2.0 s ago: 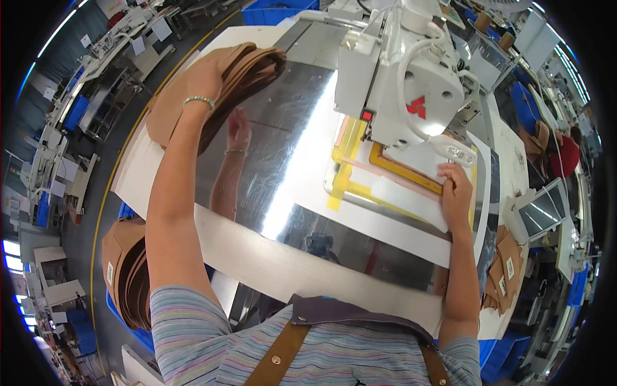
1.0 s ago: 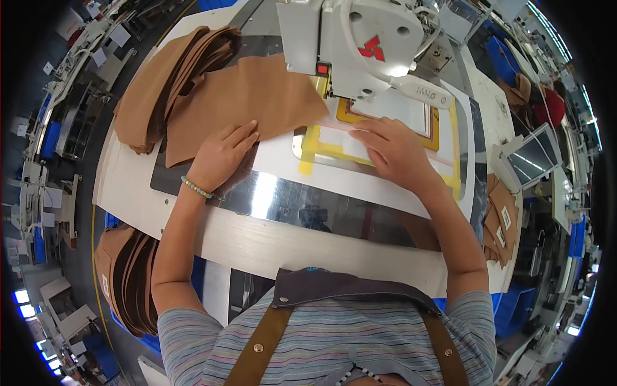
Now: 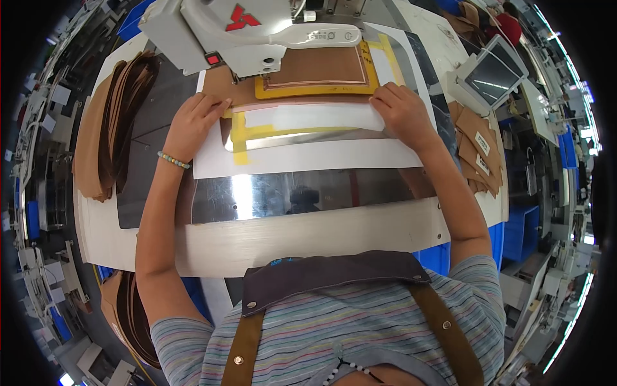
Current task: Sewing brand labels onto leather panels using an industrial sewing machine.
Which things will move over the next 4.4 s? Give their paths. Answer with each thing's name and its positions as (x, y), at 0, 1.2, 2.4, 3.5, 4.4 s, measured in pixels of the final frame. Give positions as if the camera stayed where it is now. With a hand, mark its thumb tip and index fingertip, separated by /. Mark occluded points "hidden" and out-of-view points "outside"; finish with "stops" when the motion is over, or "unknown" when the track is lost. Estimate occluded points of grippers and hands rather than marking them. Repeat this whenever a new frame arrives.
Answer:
large brown leather panel: (304, 72) (316, 71) (314, 71) (310, 89) (310, 88)
small brown piece with white brand label: (476, 133) (476, 133) (484, 135) (333, 59) (318, 60)
left hand: (213, 117)/(226, 100) (237, 123)/(236, 98) (229, 123)/(233, 98) (224, 122)/(228, 97) (238, 83)/(237, 73)
right hand: (381, 108)/(379, 106) (400, 118)/(400, 98) (483, 119)/(484, 116) (345, 53)/(336, 48) (318, 48)/(314, 46)

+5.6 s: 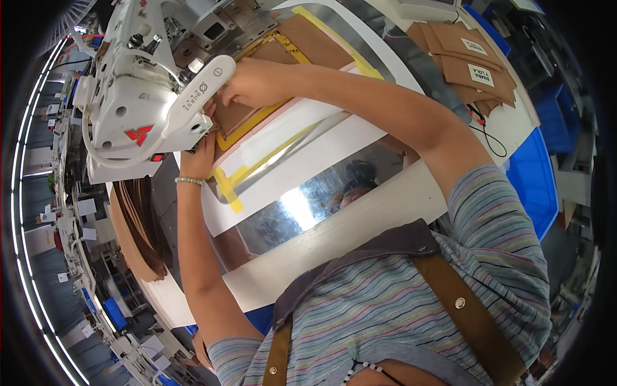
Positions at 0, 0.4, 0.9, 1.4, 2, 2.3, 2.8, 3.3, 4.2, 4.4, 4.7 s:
large brown leather panel: (280, 60) (273, 67) (261, 103) (261, 86) (266, 91) (262, 88) (263, 96) (269, 97) (311, 43) stops
small brown piece with white brand label: (255, 85) (248, 81) (240, 88) (244, 37) (253, 77) (256, 64) (253, 88) (250, 91) (253, 75) (252, 73) (250, 88)
left hand: (212, 128)/(217, 106) (201, 132)/(200, 120) (208, 128)/(207, 117) (200, 136)/(195, 126) (204, 134)/(198, 124) (205, 131)/(199, 121) (211, 129)/(210, 114) (212, 132)/(214, 118) (212, 118)/(213, 102) (211, 116)/(208, 99) (209, 117)/(206, 107)
right hand: (242, 96)/(233, 101) (249, 120)/(229, 129) (240, 83)/(227, 84) (245, 30)/(249, 21) (259, 59)/(256, 61) (252, 48)/(248, 46) (245, 81)/(238, 86) (250, 84)/(249, 88) (245, 113)/(227, 127) (240, 110)/(225, 118) (236, 98)/(227, 103)

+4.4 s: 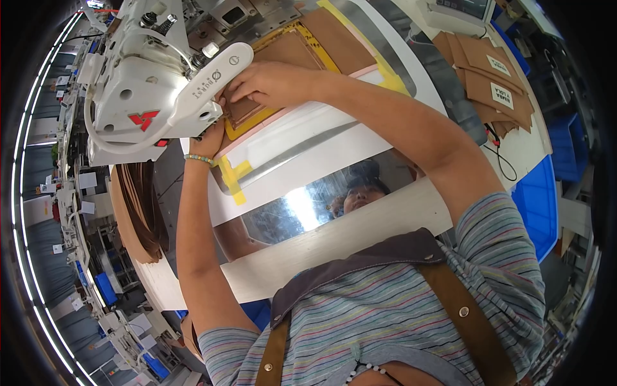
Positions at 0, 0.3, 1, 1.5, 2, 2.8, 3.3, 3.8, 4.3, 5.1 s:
large brown leather panel: (333, 41) (334, 42) (331, 43) (335, 40) (334, 39) (341, 60) stops
small brown piece with white brand label: (270, 64) (266, 78) (268, 68) (279, 56) (279, 55) (277, 108) (286, 119) (293, 115) (289, 115) (264, 130)
left hand: (223, 103)/(222, 85) (221, 103)/(219, 93) (219, 115)/(218, 102) (223, 110)/(224, 96) (220, 111)/(218, 98) (210, 166)/(210, 150) (240, 178)/(241, 160) (260, 152)/(260, 125) (262, 150)/(260, 123) (270, 145)/(269, 122)
right hand: (254, 100)/(237, 107) (251, 87)/(241, 92) (255, 108)/(239, 120) (255, 103)/(241, 115) (254, 99)/(241, 109) (262, 97)/(243, 102) (278, 113)/(262, 117) (344, 88)/(321, 77) (338, 89)/(315, 76) (307, 99)/(289, 91)

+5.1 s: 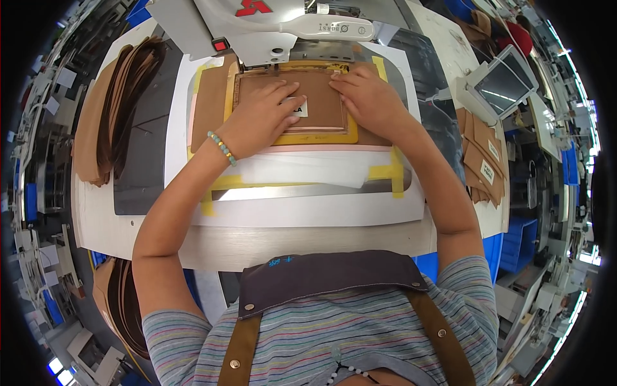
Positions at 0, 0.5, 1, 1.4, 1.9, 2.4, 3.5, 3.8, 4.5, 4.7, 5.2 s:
large brown leather panel: (212, 104) (212, 104) (212, 104) (212, 104) (212, 104) (212, 104) (212, 104) (212, 104) (212, 104) (238, 81) (261, 72)
small brown piece with white brand label: (294, 102) (262, 101) (231, 105) (227, 112) (219, 108) (219, 104) (219, 77) (223, 68) (232, 73) (232, 73) (270, 69)
left hand: (292, 118)/(303, 98) (286, 117)/(296, 96) (269, 106)/(278, 86) (229, 115)/(241, 94) (253, 146)/(266, 120) (253, 144)/(268, 121) (259, 104)/(270, 86) (261, 92)/(268, 76) (175, 87)/(166, 73) (179, 83)/(171, 74) (205, 82)/(198, 90)
right hand: (346, 98)/(335, 83) (318, 98)/(310, 86) (289, 103)/(282, 85) (329, 114)/(320, 94) (294, 142)/(274, 134) (293, 144)/(276, 135) (292, 121)/(276, 100) (300, 113)/(292, 91) (290, 133)/(285, 113) (313, 111)/(308, 97) (287, 117)/(285, 101)

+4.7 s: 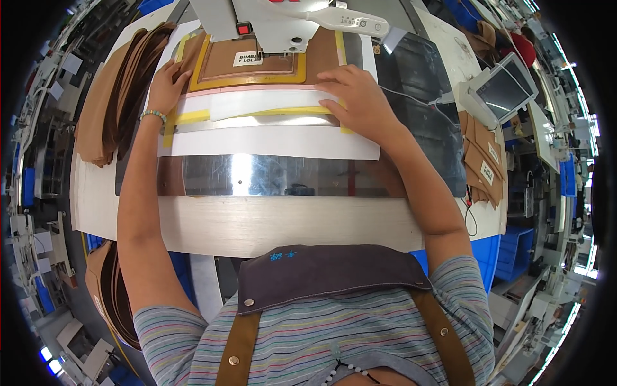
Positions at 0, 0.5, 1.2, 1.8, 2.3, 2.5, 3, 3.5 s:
large brown leather panel: (251, 69) (272, 64) (225, 62) (93, 277) (99, 270) stops
small brown piece with white brand label: (249, 59) (284, 58) (227, 64) (95, 284) hidden hidden hidden hidden
white paper strip: (265, 103) (265, 103) (265, 103) (265, 103) (300, 119) (334, 59) (344, 71) (396, 47)
left hand: (189, 70)/(181, 61) (216, 70)/(208, 77) (171, 59)/(169, 71) (98, 332)/(99, 334) (101, 334)/(98, 349) (78, 267)/(65, 269) (238, 121)/(243, 98) (275, 103)/(271, 77)
right hand: (323, 102)/(319, 88) (297, 106)/(295, 91) (337, 88)/(338, 86) (332, 87)/(333, 83) (338, 78)/(338, 77) (339, 58)/(346, 60) (330, 82)/(327, 86) (357, 35)/(352, 25)

